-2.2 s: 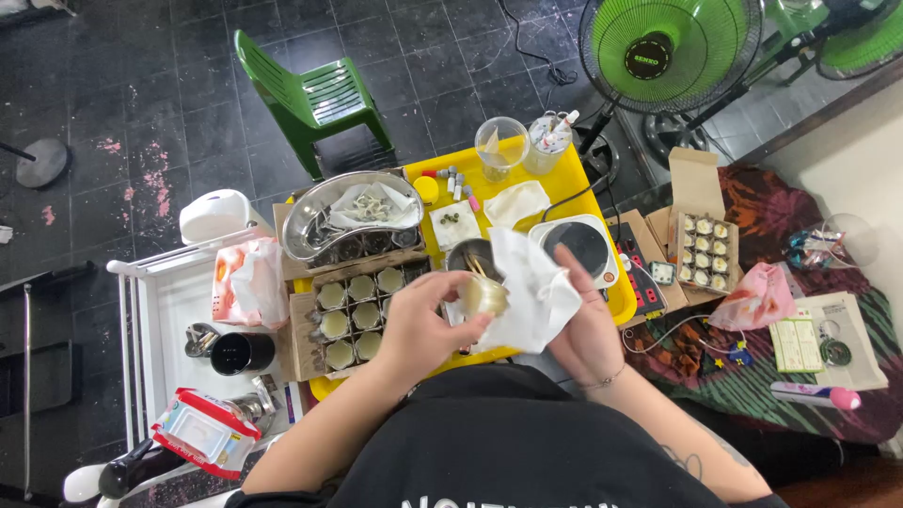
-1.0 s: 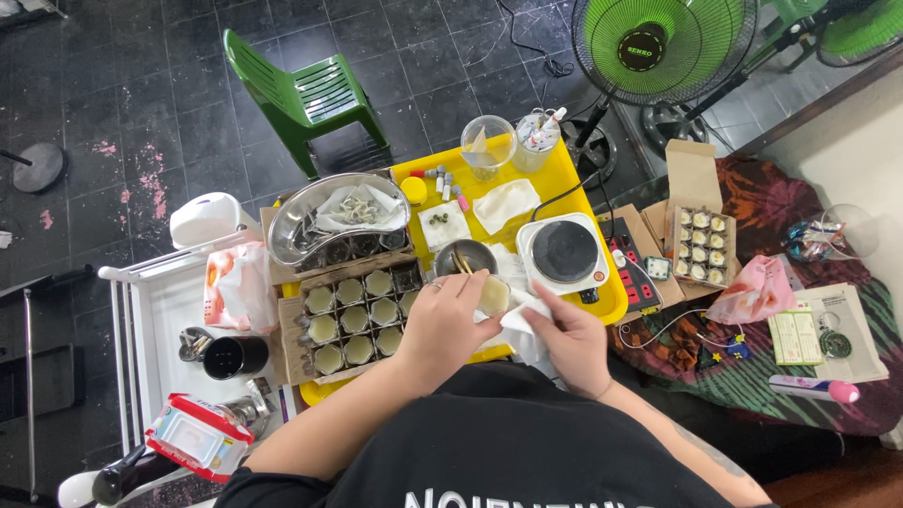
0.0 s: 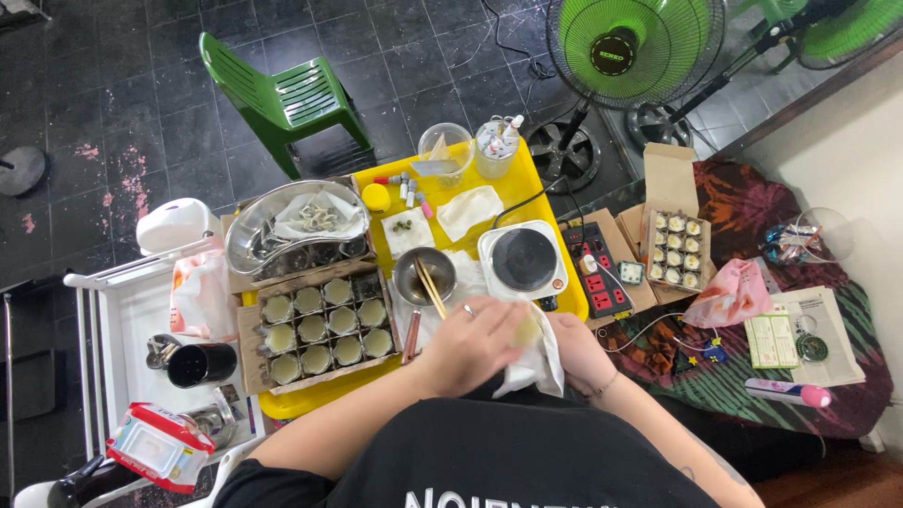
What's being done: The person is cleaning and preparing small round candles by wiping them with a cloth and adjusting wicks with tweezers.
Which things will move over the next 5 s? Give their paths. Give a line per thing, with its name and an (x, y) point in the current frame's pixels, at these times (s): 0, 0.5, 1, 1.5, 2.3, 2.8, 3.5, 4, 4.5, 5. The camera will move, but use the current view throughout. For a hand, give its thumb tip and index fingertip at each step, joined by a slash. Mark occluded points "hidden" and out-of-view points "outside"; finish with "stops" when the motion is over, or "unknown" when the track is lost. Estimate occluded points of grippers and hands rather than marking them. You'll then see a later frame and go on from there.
white wiping cloth: (536, 358) (591, 371) (581, 361) (531, 341) (490, 337) (488, 335) (430, 311) (418, 303) (417, 345) (415, 332)
small pale yellow glass candle: (525, 329) (531, 248) (528, 235) stops
small pale yellow glass candle: (372, 312) (372, 312) (372, 312) (372, 312) (368, 299) (361, 297) (355, 303) (377, 303) (385, 315) (383, 312)
left hand: (516, 356)/(526, 305) (535, 267)/(531, 232) (542, 271)/(526, 218) (354, 284)/(343, 274) (377, 316)/(350, 303) (375, 312)/(343, 297) (351, 314)/(346, 295) (388, 323)/(373, 290) (398, 337)/(376, 297) (387, 331)/(377, 299)
right hand: (535, 318)/(520, 328) (596, 346)/(585, 349) (620, 327)/(584, 323) (537, 325)/(516, 309) (503, 322)/(488, 314) (500, 320)/(485, 313) (452, 290)/(434, 276) (446, 274)/(387, 275) (418, 315)/(400, 301) (415, 336)/(416, 309)

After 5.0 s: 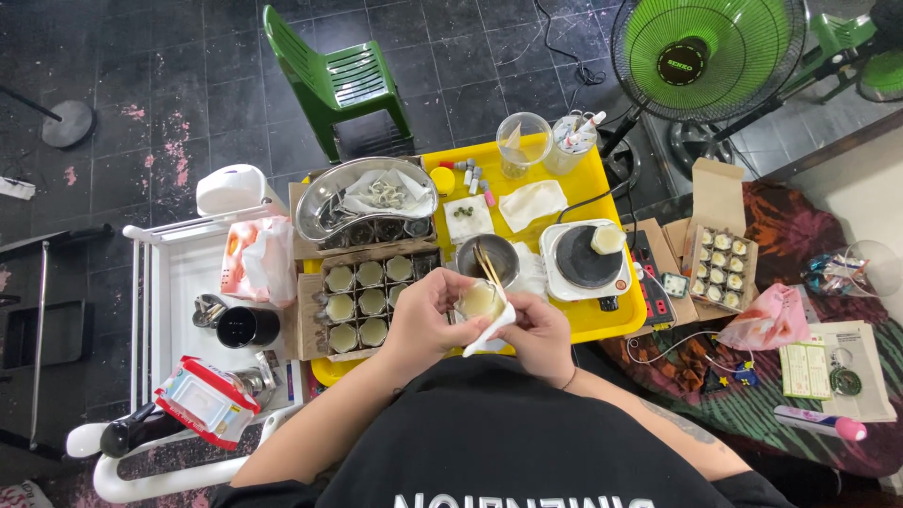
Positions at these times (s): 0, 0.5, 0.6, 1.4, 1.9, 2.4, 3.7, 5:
white wiping cloth: (495, 325) (502, 320) (497, 324) (506, 299) (522, 285) (511, 310) (542, 295) (526, 298)
small pale yellow glass candle: (480, 301) (477, 296) (480, 293) (458, 273) (489, 304) (472, 286) (503, 312) (487, 318)
left hand: (484, 320)/(472, 288) (473, 313)/(468, 277) (479, 315)/(469, 277) (471, 295)/(452, 261) (489, 326)/(477, 284) (481, 306)/(466, 275) (502, 336)/(496, 291) (493, 337)/(480, 300)
right hand: (495, 329)/(497, 302) (521, 297)/(504, 289) (518, 299)/(499, 291) (529, 288)/(510, 279) (513, 298)/(491, 295) (507, 311)/(498, 304) (515, 318)/(502, 290) (515, 312)/(501, 296)

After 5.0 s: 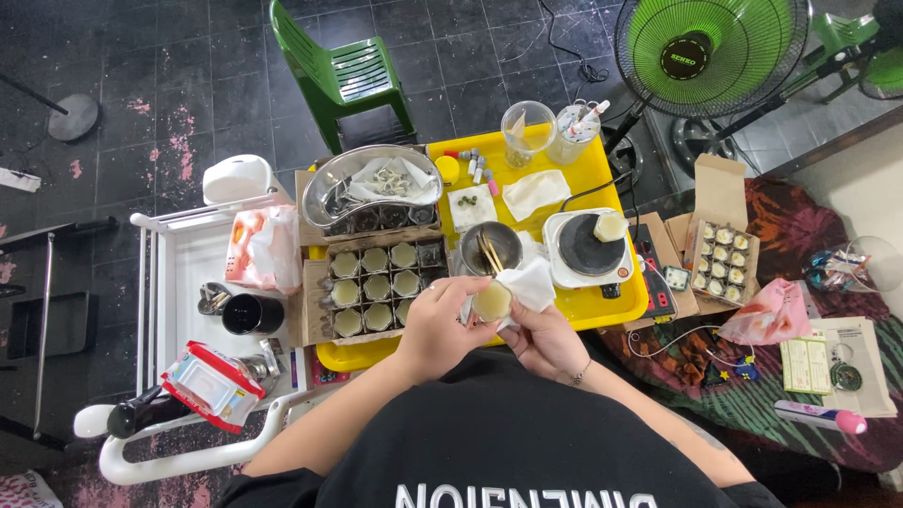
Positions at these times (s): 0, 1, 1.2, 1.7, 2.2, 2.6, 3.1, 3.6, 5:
white wiping cloth: (529, 285) (527, 265) (539, 286) (657, 324) (647, 325) (629, 325) (600, 308) (585, 312) (553, 303)
small pale yellow glass candle: (491, 301) (506, 289) (518, 277) (587, 224) (599, 224) (597, 225) (582, 220) stops
left hand: (496, 321)/(483, 284) (502, 312)/(498, 278) (510, 304)/(504, 267) (567, 250)/(563, 218) (575, 250)/(572, 220) (574, 256)/(571, 205) (415, 258)/(406, 241) (414, 268)/(388, 251) (418, 259)/(402, 236)
right hand: (518, 299)/(504, 283) (529, 284)/(494, 291) (545, 295)/(517, 296) (663, 329)/(645, 316) (653, 327)/(635, 318) (636, 326)/(620, 315) (607, 310)/(589, 301) (592, 309)/(573, 303) (560, 305)/(551, 295)

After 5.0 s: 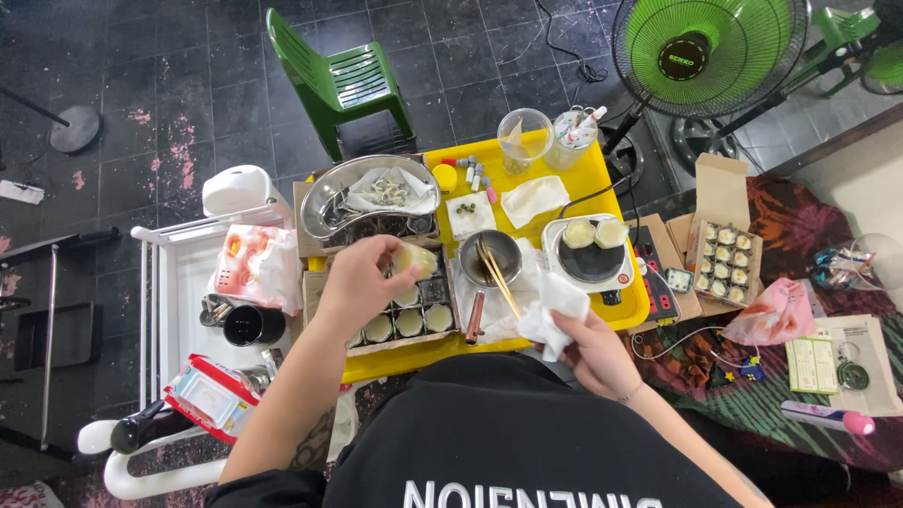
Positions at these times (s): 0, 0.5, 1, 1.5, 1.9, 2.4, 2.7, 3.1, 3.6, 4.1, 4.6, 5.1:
white wiping cloth: (553, 312) (504, 306) (524, 333) (532, 304) (537, 291) (517, 300) (526, 308) (536, 315) (533, 311) (495, 320) (515, 302) (518, 299)
small pale yellow glass candle: (413, 261) (461, 280) (465, 284) (488, 302) (499, 304) (496, 299) (500, 301) (502, 302) (501, 303) (479, 296) (476, 291) (493, 309)
left hand: (417, 271)/(401, 248) (452, 282)/(455, 254) (470, 297)/(465, 256) (500, 327)/(494, 281) (514, 331)/(506, 279) (507, 320)/(497, 276) (511, 323)/(502, 276) (513, 326)/(505, 275) (506, 329)/(500, 278) (490, 323)/(484, 274) (487, 311)/(475, 265) (505, 333)/(499, 283)
right hand: (560, 314)/(550, 304) (516, 306)/(511, 277) (549, 284)/(506, 309) (539, 273)/(523, 271) (541, 266)/(517, 247) (518, 299)/(503, 281) (519, 297)/(504, 282) (531, 286)/(512, 279) (523, 293)/(508, 279) (510, 304)/(491, 296) (521, 316)/(519, 307) (517, 302)/(497, 290)

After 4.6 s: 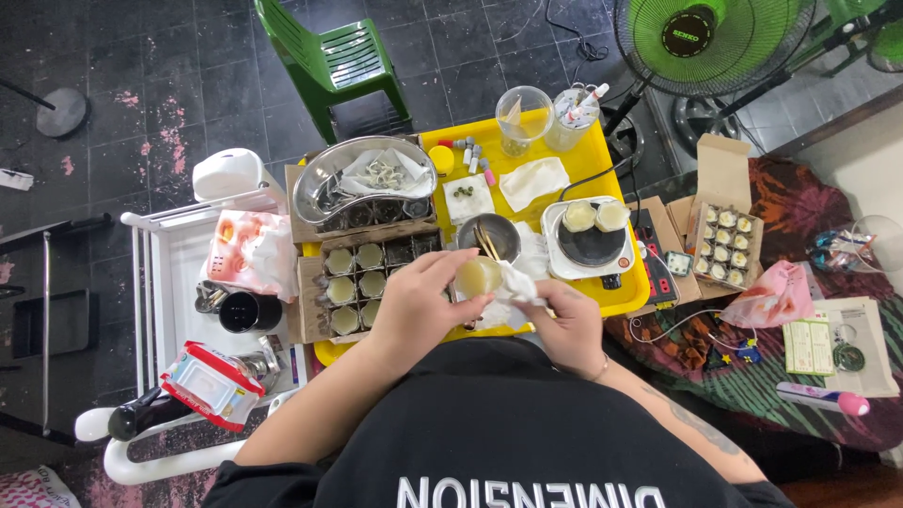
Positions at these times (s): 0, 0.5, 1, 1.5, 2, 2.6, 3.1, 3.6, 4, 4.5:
white wiping cloth: (516, 289) (519, 287) (516, 290) (530, 303) (531, 310) (517, 279) (533, 271) (528, 269) (522, 293) (536, 318)
small pale yellow glass candle: (477, 278) (494, 297) (497, 300) (505, 306) (506, 309) (496, 295) (499, 284) (507, 294) (517, 306) (503, 286)
left hand: (488, 299)/(475, 252) (507, 321)/(500, 270) (506, 327)/(499, 279) (512, 331)/(511, 281) (505, 337)/(509, 285) (509, 319)/(506, 270) (515, 306)/(504, 258) (515, 321)/(514, 272) (514, 332)/(531, 285) (510, 312)/(508, 260)
right hand: (522, 304)/(520, 294) (518, 289)/(497, 277) (511, 297)/(494, 280) (526, 287)/(500, 286) (520, 295)/(497, 290) (527, 279)/(501, 263) (533, 281)/(521, 260) (539, 272)/(509, 272) (529, 287)/(501, 293) (536, 309)/(518, 301)

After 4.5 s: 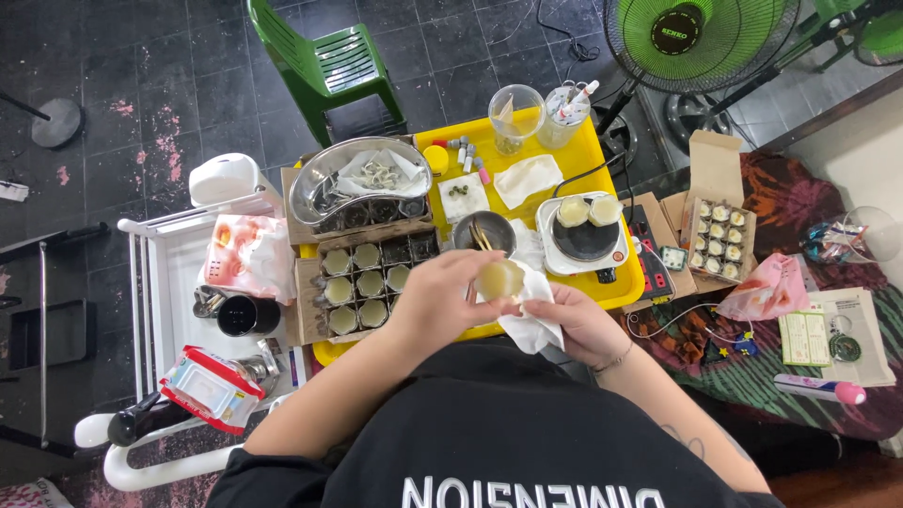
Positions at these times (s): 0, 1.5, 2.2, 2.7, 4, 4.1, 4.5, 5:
white wiping cloth: (532, 313) (523, 308) (609, 327) (629, 333) (553, 300) (540, 297) (498, 291) (514, 293)
small pale yellow glass candle: (498, 281) (502, 303) (599, 256) hidden (611, 238) stops
left hand: (505, 306)/(502, 254) (512, 328)/(511, 280) (588, 277)/(611, 235) (612, 240)/(629, 233) (555, 297)/(554, 262) (533, 288)/(531, 266) (483, 281)/(488, 261) (473, 307)/(471, 282)
right hand: (531, 303)/(514, 296) (523, 286)/(506, 284) (629, 314)/(610, 306) (649, 321)/(633, 315) (580, 281)/(557, 271) (563, 273)/(537, 269) (519, 285)/(507, 283) (532, 277)/(520, 261)

